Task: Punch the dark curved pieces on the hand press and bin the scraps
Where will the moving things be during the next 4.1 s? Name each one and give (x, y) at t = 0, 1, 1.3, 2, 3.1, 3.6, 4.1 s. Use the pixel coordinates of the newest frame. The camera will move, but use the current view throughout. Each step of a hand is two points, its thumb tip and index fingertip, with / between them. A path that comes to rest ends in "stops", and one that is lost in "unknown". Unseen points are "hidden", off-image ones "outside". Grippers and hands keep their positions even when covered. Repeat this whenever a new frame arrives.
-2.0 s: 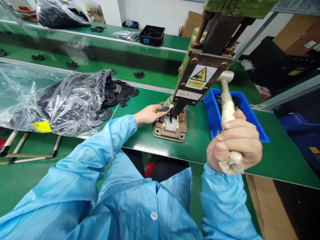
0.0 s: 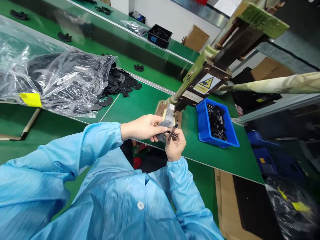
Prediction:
flat dark curved piece: (166, 125) (166, 133) (158, 116) (168, 80) stops
narrow black plastic clip: (172, 133) (164, 135) (157, 118) (169, 78) stops
narrow black plastic clip: hidden hidden hidden hidden hidden (228, 128) (173, 131)
left hand: (173, 130)/(164, 131) (168, 130)/(159, 127) (159, 111)/(151, 114) (160, 90)/(157, 94) (157, 100)/(152, 103) (158, 99)/(153, 101) (172, 130)/(172, 128)
right hand: (166, 132)/(167, 131) (165, 139)/(164, 136) (177, 137)/(179, 130) (223, 139)/(218, 136) (212, 129)/(216, 128) (225, 126)/(227, 127) (177, 134)/(175, 131)

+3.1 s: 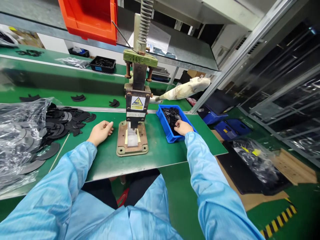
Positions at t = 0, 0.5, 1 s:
narrow black plastic clip: hidden (180, 123) (132, 149)
left hand: (114, 123)/(111, 127) (113, 122)/(110, 125) (129, 150)/(132, 146)
right hand: (173, 128)/(176, 125) (177, 122)/(180, 122) (137, 150)/(134, 148)

